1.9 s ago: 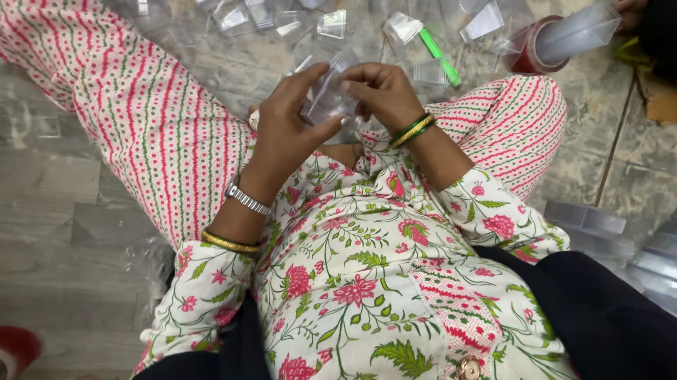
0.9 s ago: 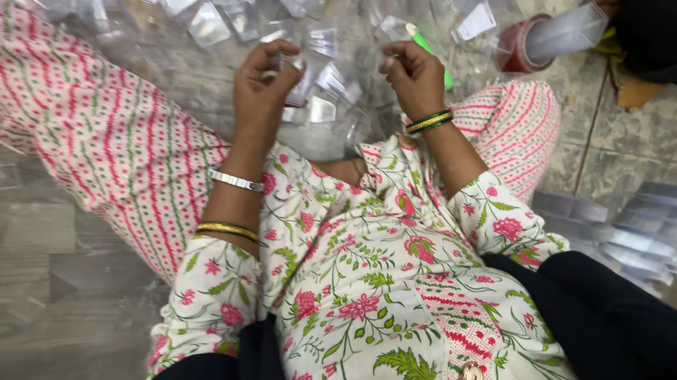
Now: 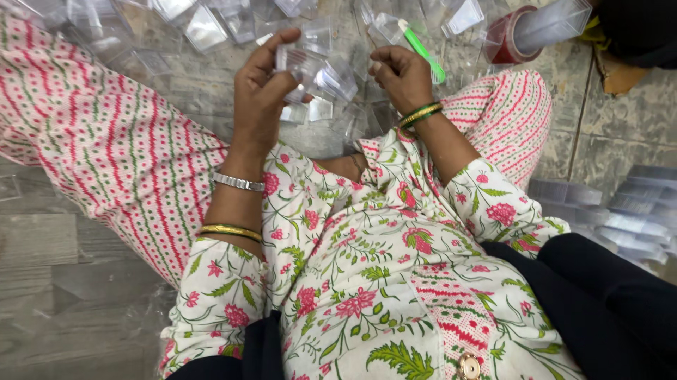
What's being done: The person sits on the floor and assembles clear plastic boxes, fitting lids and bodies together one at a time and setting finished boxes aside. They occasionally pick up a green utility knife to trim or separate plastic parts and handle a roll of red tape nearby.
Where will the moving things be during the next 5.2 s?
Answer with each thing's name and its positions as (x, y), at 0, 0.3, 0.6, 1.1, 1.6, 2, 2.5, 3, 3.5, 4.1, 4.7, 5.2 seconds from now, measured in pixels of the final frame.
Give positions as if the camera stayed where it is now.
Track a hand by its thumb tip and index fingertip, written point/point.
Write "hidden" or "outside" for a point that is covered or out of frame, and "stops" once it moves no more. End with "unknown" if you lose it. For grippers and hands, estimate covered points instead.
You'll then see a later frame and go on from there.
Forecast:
stack of clear plastic cups: (296, 72) (289, 80) (287, 81) (274, 72) (273, 68) (277, 75) (287, 81) (296, 84) (295, 93) (294, 105) (308, 103) (306, 115)
clear plastic cup: hidden hidden hidden hidden (344, 31) (342, 41) (343, 50) (328, 48) hidden hidden hidden hidden
clear plastic cup: hidden hidden hidden hidden hidden hidden hidden hidden (383, 31) (352, 66) hidden hidden
left hand: (294, 73)/(297, 35) (274, 48)/(284, 45) (285, 52)/(287, 56) (252, 39)/(266, 34) (248, 38)/(270, 34) (264, 44)/(269, 45) (272, 43)/(293, 47) (300, 64)/(302, 43) (314, 82)/(307, 64) (293, 66)/(296, 75) (315, 82)/(314, 70) (320, 89)/(321, 87)
right hand: (376, 63)/(372, 54) (363, 34)/(357, 21) (358, 34)/(354, 30) (337, 37)/(331, 28) (330, 61)/(333, 57) (346, 34)/(348, 19) (348, 40)/(348, 28) (351, 59)/(341, 44) (387, 43)/(381, 13) (371, 57)/(373, 49) (396, 52)/(395, 57) (380, 76)/(381, 63)

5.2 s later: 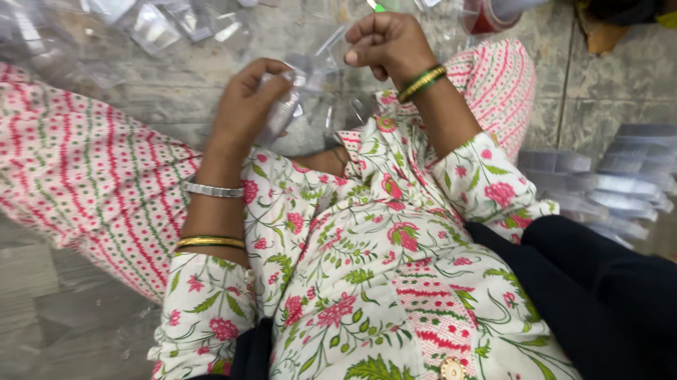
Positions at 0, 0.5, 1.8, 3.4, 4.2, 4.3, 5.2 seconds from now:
stack of clear plastic cups: (280, 106) (282, 106) (269, 108) (287, 101) (228, 64) (227, 66) (224, 75)
clear plastic cup: (330, 51) (316, 54) hidden hidden hidden hidden hidden
left hand: (291, 76)/(293, 74) (294, 70)/(297, 77) (276, 82)/(281, 77) (301, 80)/(300, 60) (179, 30)/(187, 8) (176, 31)/(182, 7) (175, 35)/(193, 23)
right hand: (355, 55)/(356, 40) (349, 42)/(346, 36) unknown

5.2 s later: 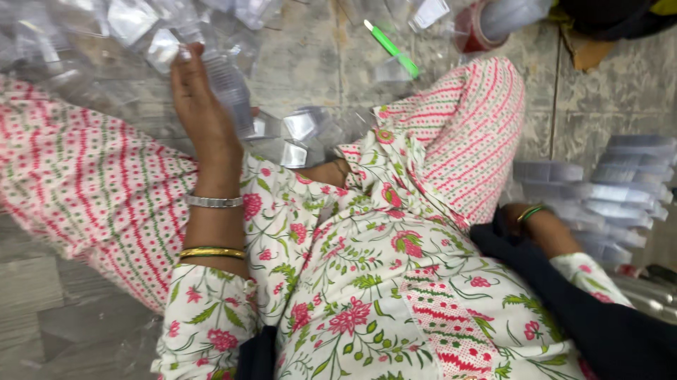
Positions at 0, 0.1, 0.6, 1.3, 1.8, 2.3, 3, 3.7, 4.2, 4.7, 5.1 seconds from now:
stack of clear plastic cups: (227, 93) (227, 93) (233, 106) (272, 119) (283, 121) (281, 120) (282, 120) (275, 124) (266, 126) (270, 129) (279, 123)
clear plastic cup: hidden hidden hidden (321, 53) (315, 62) (315, 61) (314, 67) (311, 68) (285, 75) hidden hidden
clear plastic cup: hidden hidden hidden hidden hidden hidden (345, 48) (362, 38) hidden hidden hidden
left hand: (182, 55)/(200, 45) (184, 57)/(199, 47) (203, 59)/(209, 61) (282, 87)/(277, 68) (297, 96)/(295, 76) (295, 91)/(296, 76) (294, 92)/(296, 79) (284, 99)/(286, 81) (269, 103)/(274, 85) (275, 104)/(276, 84) (289, 101)/(288, 79)
right hand: (501, 230)/(496, 230) (494, 247)/(492, 251) (462, 53)/(460, 42) (346, 60)/(340, 48) (345, 64)/(347, 48) (350, 61)/(347, 49) (368, 52)/(361, 43) (386, 42)/(385, 32) unknown

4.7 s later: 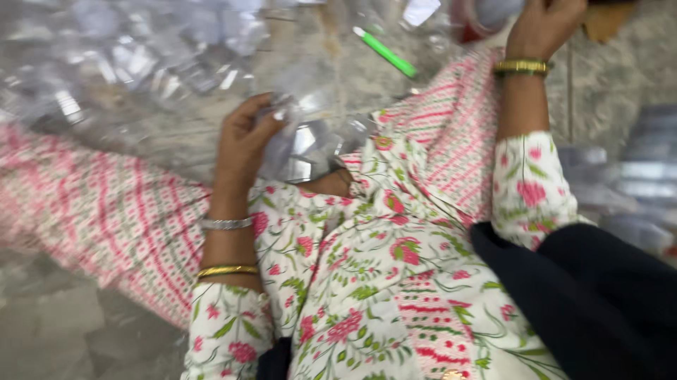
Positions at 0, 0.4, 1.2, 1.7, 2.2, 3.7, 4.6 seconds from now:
stack of clear plastic cups: (275, 142) (283, 136) (286, 133) (279, 133) (251, 110) (286, 136) (293, 131)
left hand: (277, 118)/(277, 98) (290, 114)/(288, 92) (304, 122)/(291, 85) (286, 115)/(278, 83) (205, 83)/(222, 62) (270, 91)/(291, 86) (277, 98)/(296, 81)
right hand: outside (354, 64)/(344, 60) (333, 103)/(326, 91) (351, 71)/(341, 62) (354, 66)/(353, 49) (343, 78)/(333, 69) (348, 91)/(336, 86)

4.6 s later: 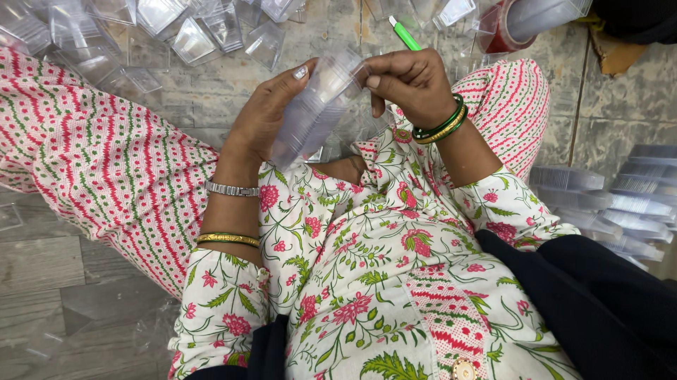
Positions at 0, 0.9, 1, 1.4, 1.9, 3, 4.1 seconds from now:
stack of clear plastic cups: (311, 114) (284, 56) (291, 54) (288, 60) (288, 60) (302, 79) (275, 60)
green utility knife: (408, 38) (408, 38) (408, 38) (408, 38) (408, 38) (408, 38) (346, 69)
left hand: (302, 77)/(320, 64) (249, 43)/(232, 14) (262, 49)/(227, 14) (309, 92)/(264, 24) (308, 96)/(258, 29) (295, 82)/(292, 60) (263, 51)/(258, 49)
right hand: (373, 83)/(362, 76) (309, 119)/(318, 52) (300, 117)/(312, 46) (321, 108)/(321, 46) (321, 100)/(321, 47) (325, 89)/(327, 40) (343, 76)/(336, 50)

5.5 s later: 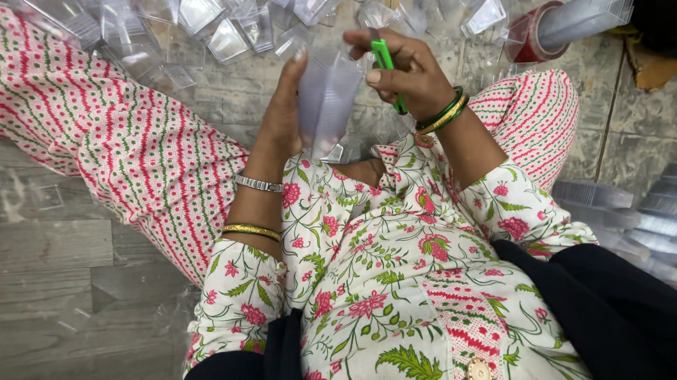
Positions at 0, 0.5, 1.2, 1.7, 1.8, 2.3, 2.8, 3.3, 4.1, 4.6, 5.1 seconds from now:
stack of clear plastic cups: (326, 100) (329, 110) (319, 110) (320, 108) (321, 109) (324, 99) (299, 78) (298, 85) (300, 77) (320, 55) (305, 62)
green utility knife: (389, 74) (392, 74) (386, 73) (371, 73) (369, 76) (366, 67) (322, 73) (313, 70) (364, 33) (374, 95) (377, 82)
left hand: (298, 57)/(331, 62) (309, 69)/(342, 74) (291, 58)/(346, 105) (290, 62)/(345, 81) (291, 64)/(341, 75) (283, 61)/(319, 55) (255, 58)/(288, 48) (257, 65)/(285, 52) (248, 64)/(275, 46) (257, 51)/(306, 35) (244, 55)/(307, 34)
right hand: (372, 77)/(352, 38) (380, 89)/(353, 51) (364, 78)/(343, 58) (343, 101)/(334, 66) (338, 100)/(332, 59) (335, 87)/(333, 36) (325, 85)/(319, 53) (316, 85)/(313, 54) (350, 48)/(350, 20) (352, 100)/(347, 84) (358, 63)/(353, 60)

